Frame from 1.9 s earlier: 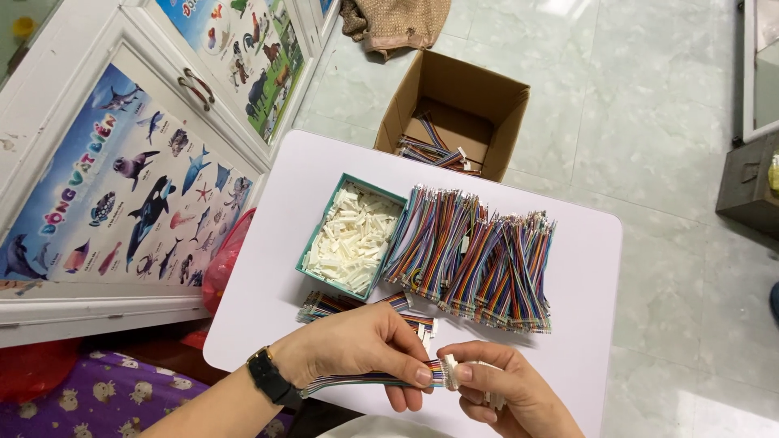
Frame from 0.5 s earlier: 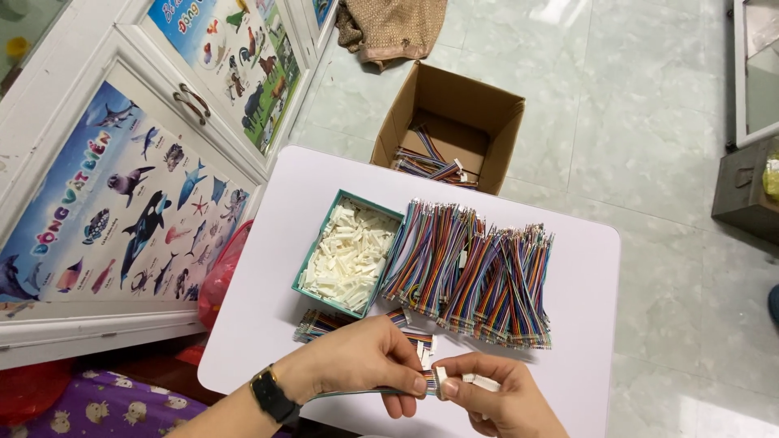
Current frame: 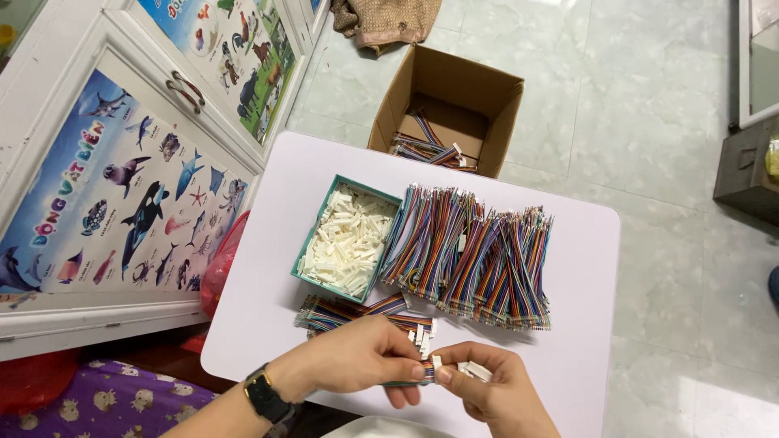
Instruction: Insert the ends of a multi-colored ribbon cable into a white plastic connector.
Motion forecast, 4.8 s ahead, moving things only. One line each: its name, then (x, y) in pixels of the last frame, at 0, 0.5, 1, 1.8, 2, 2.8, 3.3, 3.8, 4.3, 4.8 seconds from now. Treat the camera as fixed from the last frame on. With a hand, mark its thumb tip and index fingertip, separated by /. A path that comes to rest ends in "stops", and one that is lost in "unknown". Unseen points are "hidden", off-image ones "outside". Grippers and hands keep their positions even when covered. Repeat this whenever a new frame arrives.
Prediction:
multi-colored ribbon cable: (389, 383) (398, 369) (399, 362) (380, 384) (380, 384) (380, 384) hidden hidden hidden hidden
white plastic connector: (436, 366) (426, 365) (428, 356) (410, 390) (410, 390) (410, 390) hidden hidden hidden hidden
multi-colored ribbon cable: hidden hidden hidden (475, 273) (475, 273) (458, 291) (430, 362) (425, 368) (417, 379) (421, 361)
handful of white plastic connectors: (475, 371) (465, 369) (461, 365) (482, 371) (490, 362) (496, 366) (496, 369) (496, 372) (495, 375) hidden
left hand: (417, 378)/(418, 396) (411, 378)/(406, 395) (413, 375)/(404, 388) (454, 302)/(446, 314) (463, 310)/(456, 325) (462, 291)/(473, 297) (472, 325)/(475, 331) (465, 341)/(465, 349) (458, 347)/(462, 356) (452, 341)/(456, 355)
right hand: (440, 378)/(437, 369) (433, 373)/(427, 366) (432, 369)/(425, 356) (474, 321)/(453, 327) (479, 317)/(470, 324) (460, 354)/(446, 363) (500, 321)/(497, 349) (478, 309)/(462, 320) (480, 314)/(457, 330) (474, 322)/(452, 326)

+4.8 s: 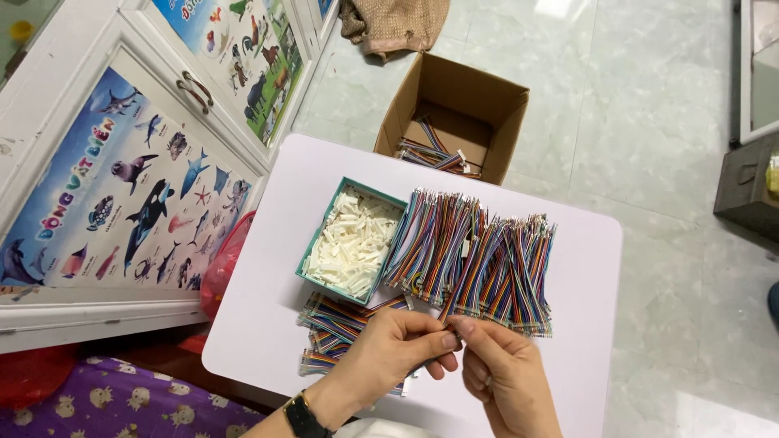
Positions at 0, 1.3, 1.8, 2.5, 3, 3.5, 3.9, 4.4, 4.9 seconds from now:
multi-colored ribbon cable: (420, 359) (410, 394) (381, 388) (378, 384) (374, 381) (386, 383) (405, 369) (409, 354) (407, 369)
white plastic connector: hidden (454, 363) (460, 374) (456, 369) (450, 365) (439, 366) (440, 362) (447, 355) (429, 362)
handful of white plastic connectors: hidden (488, 373) (499, 401) (496, 400) (497, 397) (482, 372) (482, 371) (482, 379) (467, 374)
left hand: (452, 340)/(455, 353) (453, 396)/(459, 401) (438, 383)/(438, 395) (435, 379)/(435, 391) (432, 379)/(430, 391) (430, 379)/(426, 389) (423, 372)/(416, 393) (427, 369)/(423, 380) (412, 363)/(414, 386)
right hand: (473, 322)/(451, 325) (465, 370)/(447, 362) (468, 376)/(448, 368) (465, 369)/(444, 365) (461, 367)/(447, 363) (444, 374)/(440, 372) (442, 373)/(436, 366) (450, 365)/(441, 358) (433, 377)/(425, 368)

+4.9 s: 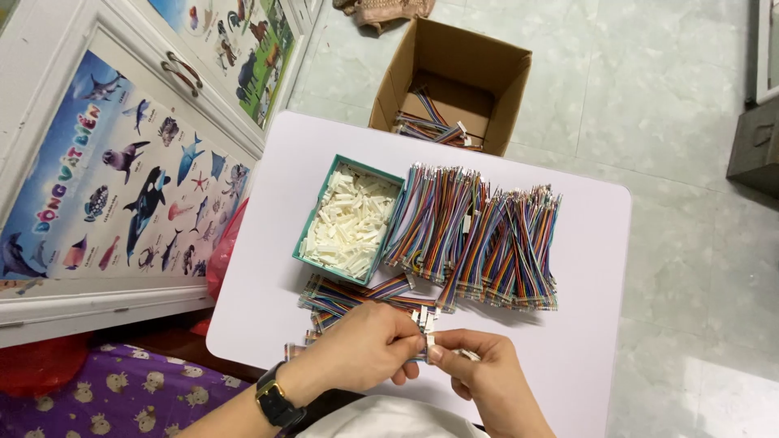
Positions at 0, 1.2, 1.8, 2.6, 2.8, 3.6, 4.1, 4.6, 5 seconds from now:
multi-colored ribbon cable: hidden (489, 253) (496, 267) (460, 309) (444, 304) (466, 309) (463, 313) (458, 319) (443, 286)
handful of white plastic connectors: (469, 355) hidden (520, 357) (498, 387) (500, 384) (510, 372) (518, 372) (531, 391) (504, 358)
left hand: (412, 347)/(414, 370) (475, 284)/(460, 285) (476, 289)/(474, 285) (469, 336)/(476, 346) (459, 344)/(468, 348) (443, 303)/(462, 320) (422, 257)/(449, 264) (392, 234)/(416, 229) (467, 334)/(477, 331)
right hand: (435, 359)/(426, 350) (489, 305)/(477, 304) (501, 308)/(497, 318) (480, 353)/(478, 361) (466, 352)/(459, 367) (489, 337)/(484, 347) (501, 344)/(504, 359) (502, 348)/(497, 363) (469, 348)/(461, 349)

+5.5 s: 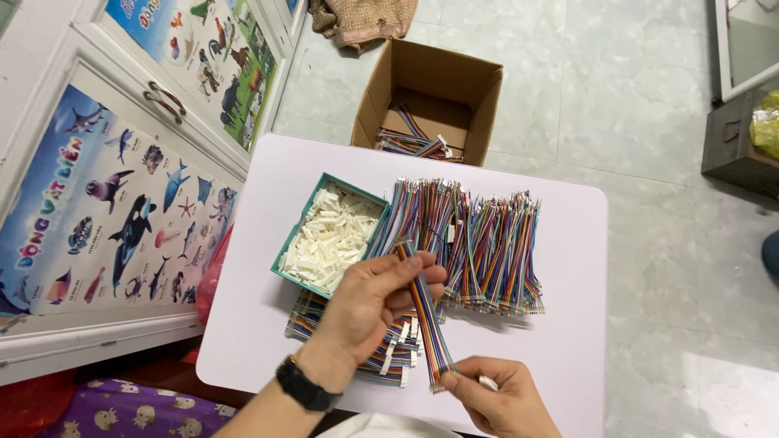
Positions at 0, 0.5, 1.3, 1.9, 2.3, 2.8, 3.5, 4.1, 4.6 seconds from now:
multi-colored ribbon cable: (424, 316) (440, 378) (433, 383) (426, 386) (425, 386) (422, 384) (400, 407) (396, 395) (387, 387)
handful of white plastic connectors: (488, 383) (520, 348) (510, 370) (508, 363) (501, 372) (502, 354) (488, 399) (495, 396) (508, 398)
left hand: (414, 266)/(429, 264) (470, 351)/(471, 358) (466, 354)/(459, 366) (461, 355)/(464, 360) (458, 357)/(458, 367) (453, 346)/(463, 355) (444, 394)/(453, 398) (449, 392)/(456, 394) (445, 390)/(445, 400)
right hand: (449, 377)/(441, 384) (489, 310)/(488, 344) (490, 303)/(495, 363) (484, 315)/(497, 370) (485, 315)/(468, 354) (469, 319)/(451, 333) (461, 370)/(444, 360) (460, 377)/(444, 375) (475, 379)/(454, 363)

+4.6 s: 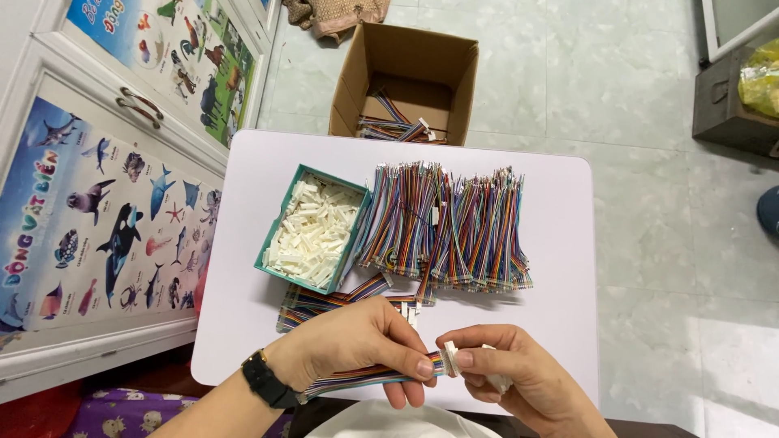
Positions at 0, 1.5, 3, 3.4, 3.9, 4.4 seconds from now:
multi-colored ribbon cable: (369, 375) (363, 368) (392, 368) (399, 356) (399, 343) (350, 342)
white plastic connector: (450, 358) (439, 356) (429, 353) (428, 351) (428, 340) (399, 331)
handful of white plastic connectors: (495, 376) (486, 355) (469, 350) (466, 347) (465, 341) (530, 308)
left hand: (426, 373)/(428, 382) (418, 366)/(417, 377) (414, 357)/(415, 371) (411, 357)/(406, 380) (413, 347)/(407, 356) (404, 332)/(408, 304)
right hand: (461, 361)/(441, 347) (444, 360)/(434, 348) (430, 357)/(428, 353) (430, 359)/(427, 353) (432, 346)/(427, 337) (510, 285)/(509, 296)

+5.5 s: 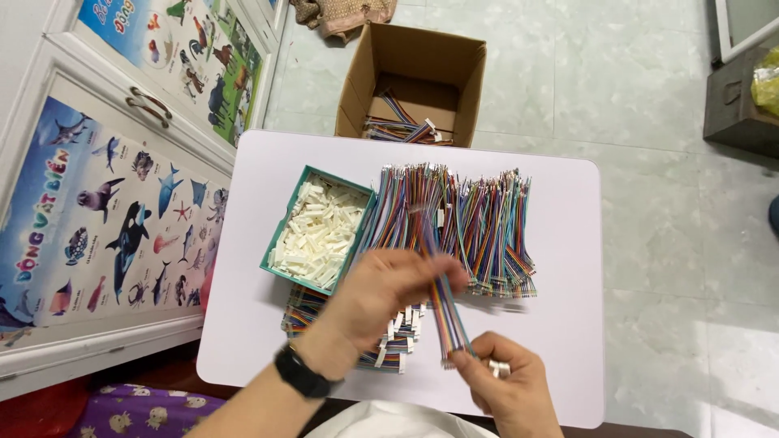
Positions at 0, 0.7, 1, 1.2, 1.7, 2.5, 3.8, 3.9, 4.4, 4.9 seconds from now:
multi-colored ribbon cable: (438, 290) (433, 361) (428, 372) (428, 368) (410, 378) (392, 360) (365, 366) (365, 367) (362, 359) (362, 365)
handful of white plastic connectors: (499, 369) (521, 313) (515, 315) (517, 319) (502, 330) (493, 342) (489, 354) (489, 356) (487, 341) (486, 345)
left hand: (441, 264)/(454, 274) (466, 334)/(455, 352) (459, 336)/(462, 351) (456, 338)/(441, 357) (453, 344)/(447, 361) (434, 320)/(443, 330) (425, 360)/(428, 371) (426, 359)/(427, 371) (422, 359)/(424, 368) (422, 367)/(425, 376)
right hand: (454, 355)/(452, 364) (484, 294)/(466, 316) (479, 294)/(463, 321) (480, 294)/(474, 328) (463, 315)/(443, 318) (470, 293)/(438, 307) (456, 346)/(438, 337) (457, 347)/(439, 336) (455, 347)/(440, 335) (454, 354)/(438, 343)

